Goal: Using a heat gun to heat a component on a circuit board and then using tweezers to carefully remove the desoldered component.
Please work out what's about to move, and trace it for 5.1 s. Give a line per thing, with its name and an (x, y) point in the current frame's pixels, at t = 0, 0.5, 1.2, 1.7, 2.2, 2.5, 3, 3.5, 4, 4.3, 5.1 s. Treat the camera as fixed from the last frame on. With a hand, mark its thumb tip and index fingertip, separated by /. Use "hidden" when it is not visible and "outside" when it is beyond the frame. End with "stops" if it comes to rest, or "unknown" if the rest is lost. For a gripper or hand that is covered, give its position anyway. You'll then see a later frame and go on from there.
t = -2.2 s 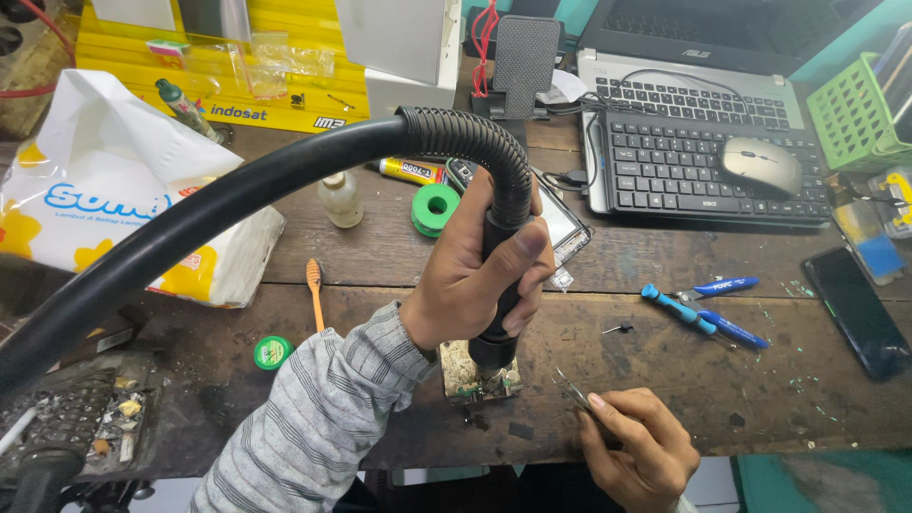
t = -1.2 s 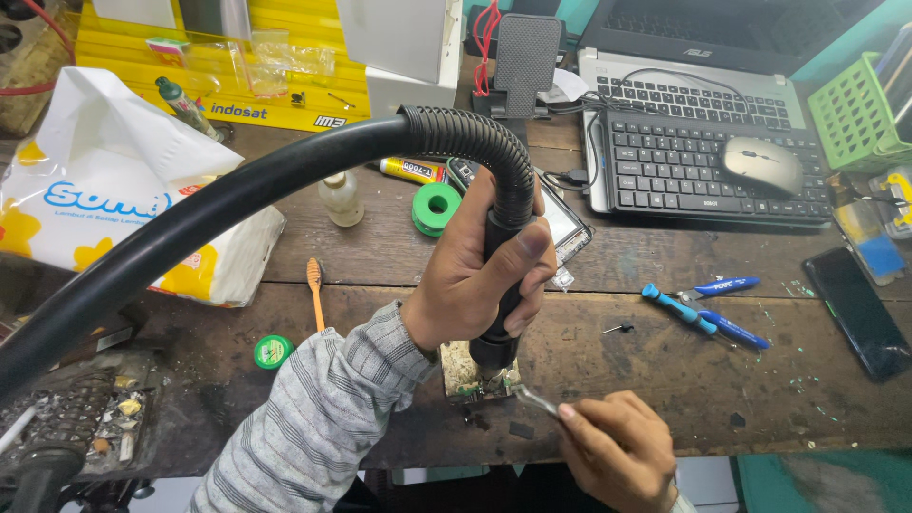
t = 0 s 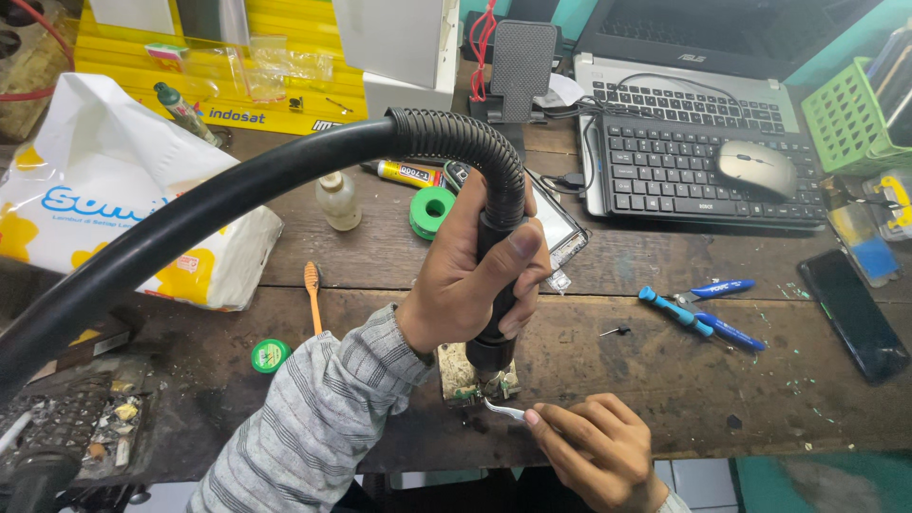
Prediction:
black heat gun with hose: (496, 288) (493, 286) (494, 286) (489, 279) (485, 269) (485, 269) (488, 271) (487, 272) (490, 274) (486, 269) (482, 267)
left hand: (536, 230)/(528, 222) (532, 227)/(522, 219) (535, 229)/(522, 222) (521, 211)/(514, 206) (512, 193)/(501, 199) (514, 194)/(503, 199) (518, 198)/(507, 200) (518, 199)/(508, 200) (518, 201)/(508, 202) (515, 197)/(504, 200) (512, 193)/(500, 199)

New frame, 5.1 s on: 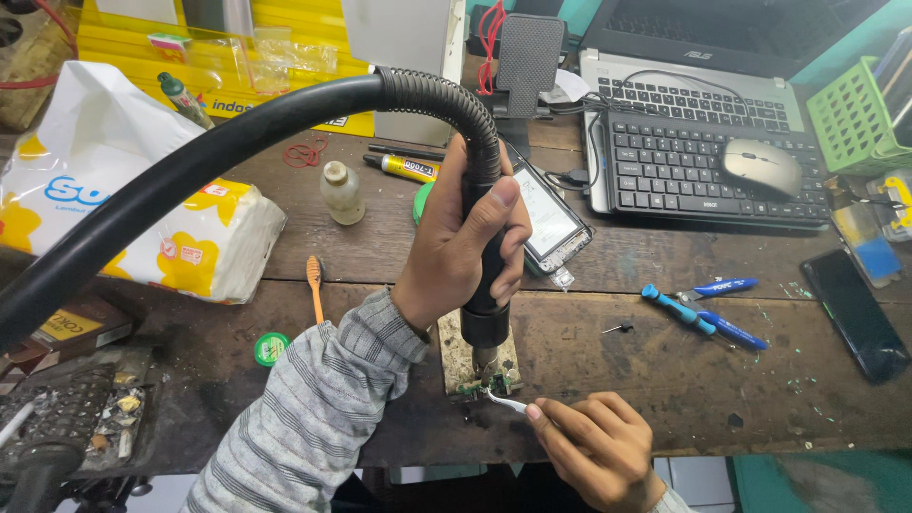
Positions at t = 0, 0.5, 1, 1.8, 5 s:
black heat gun with hose: (483, 256) (483, 254) (481, 251) (410, 209) hidden
curved metal tweezers: (524, 408) (524, 408) (525, 409) (562, 404) (582, 371)
tiny metal circuit component: hidden hidden hidden (524, 378) (545, 338)
left hand: (514, 183)/(502, 188) (511, 178)/(501, 183) (511, 176)/(500, 182) (370, 147)/(367, 136) unknown
right hand: (536, 420)/(533, 412) (533, 416)/(532, 411) (537, 419)/(533, 412) (567, 410)/(567, 409) (590, 380)/(592, 371)

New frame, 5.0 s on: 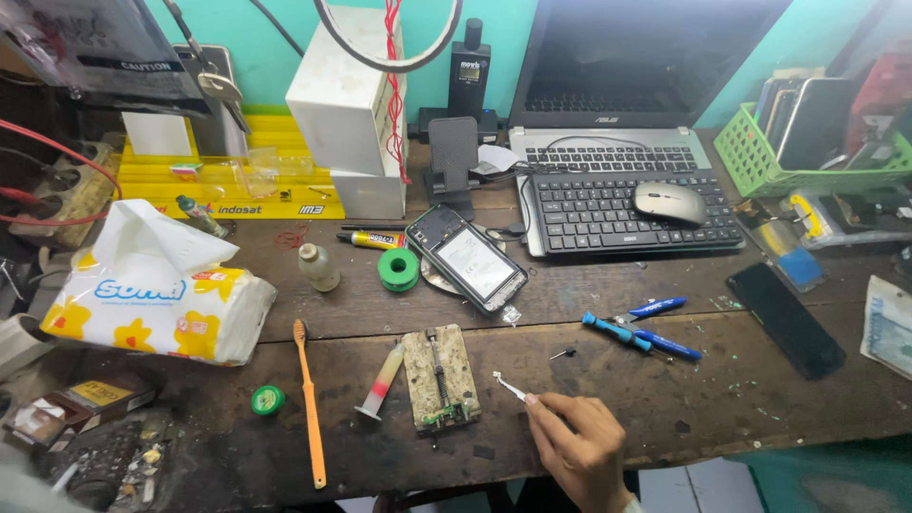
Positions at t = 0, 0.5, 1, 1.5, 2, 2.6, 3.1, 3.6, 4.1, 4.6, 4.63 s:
curved metal tweezers: (529, 399) (531, 404) (548, 376) (547, 372) (550, 376) (550, 374) (550, 374) (549, 376) (623, 359) (520, 408) (519, 412)
flux syringe with red stopper: (382, 382) (382, 382) (382, 382) (382, 382) (388, 367) (388, 372) (388, 372) (388, 380) (365, 358) (413, 418) (417, 420)
green solder wire spool: (399, 269) (399, 269) (399, 269) (399, 269) (399, 269) (399, 269) (388, 282) (359, 303) stops
right hand: (533, 406)/(530, 397) (523, 405)/(527, 394) (549, 382)/(549, 371) (551, 382)/(548, 367) (561, 373)/(576, 349) (582, 345)/(590, 339) (582, 345)/(587, 339) (538, 383)/(548, 354) (620, 357)/(626, 361) (513, 412)/(539, 394) (512, 414)/(532, 401)

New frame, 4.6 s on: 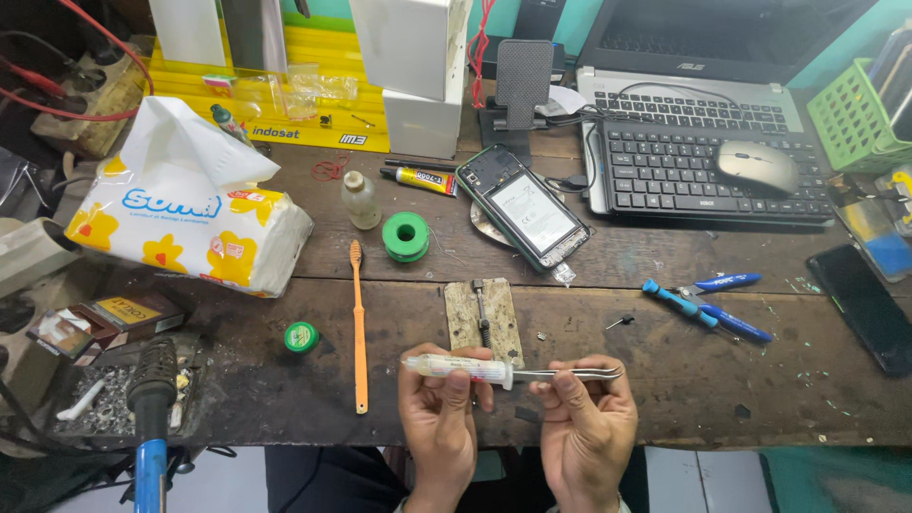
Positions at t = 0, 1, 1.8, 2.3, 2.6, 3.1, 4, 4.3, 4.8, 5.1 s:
curved metal tweezers: (567, 373) (607, 391) (533, 402) (528, 407) (528, 404) (540, 403) (535, 391) (535, 392) (544, 382) (537, 359)
flux syringe with red stopper: (459, 369) (451, 394) (458, 412) (459, 412) (460, 411) (456, 409) (461, 410) (460, 410) (447, 394) (440, 372)
left hand: (460, 371)/(449, 363) (465, 394)/(473, 380) (469, 423)/(458, 397) (472, 423)/(461, 396) (471, 423)/(461, 395) (466, 419)/(455, 393) (470, 418)/(466, 394) (472, 417)/(467, 394) (457, 402)/(448, 379) (450, 379)/(439, 360)
right hand: (562, 375)/(585, 363) (618, 395)/(618, 387) (540, 402)/(532, 397) (531, 407)/(526, 402) (534, 404)/(527, 402) (549, 402)/(540, 398) (541, 389)/(537, 387) (541, 391)/(537, 389) (551, 377)/(546, 378) (541, 351)/(539, 354)

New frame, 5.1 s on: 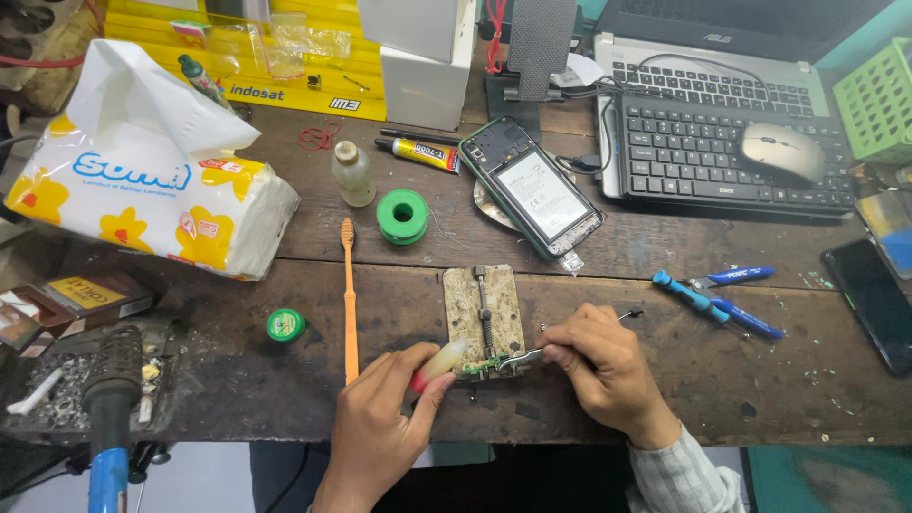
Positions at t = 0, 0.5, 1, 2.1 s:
curved metal tweezers: (540, 353) (533, 349) (533, 351) (551, 337)

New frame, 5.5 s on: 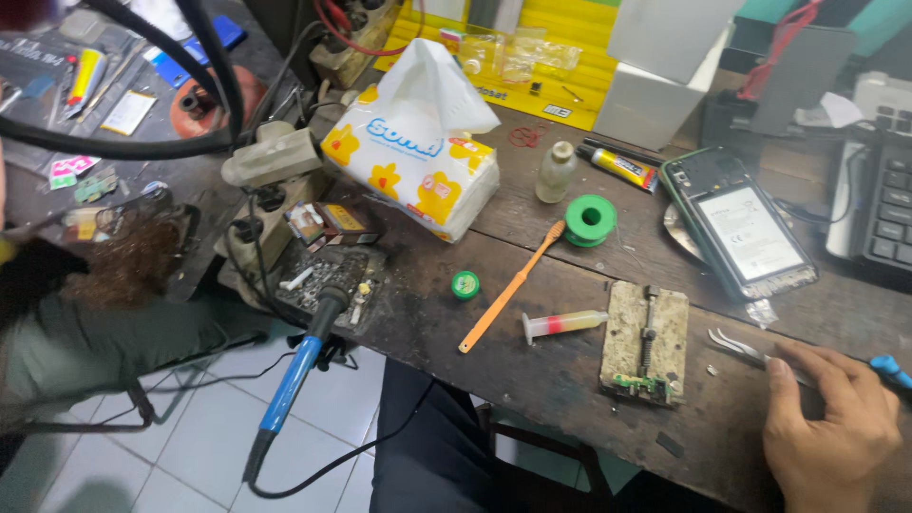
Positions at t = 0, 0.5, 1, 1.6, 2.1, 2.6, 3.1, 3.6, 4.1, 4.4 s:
curved metal tweezers: (760, 358) (821, 360) stops
green solder wire spool: (589, 219) (589, 219) (589, 219) (589, 219) (589, 219) (590, 217) (586, 218) (580, 217) (591, 224) (616, 258)
yellow and blue soldering iron: hidden hidden outside (877, 485) (863, 482) (857, 477) (847, 475) (843, 470) (859, 473) (898, 463)
right hand: (784, 356)/(788, 343) outside outside (874, 504)/outside (866, 504)/outside (860, 500)/outside (854, 498)/(884, 512) (854, 496)/(878, 509) (864, 504)/(890, 494) (834, 481)/(860, 476)

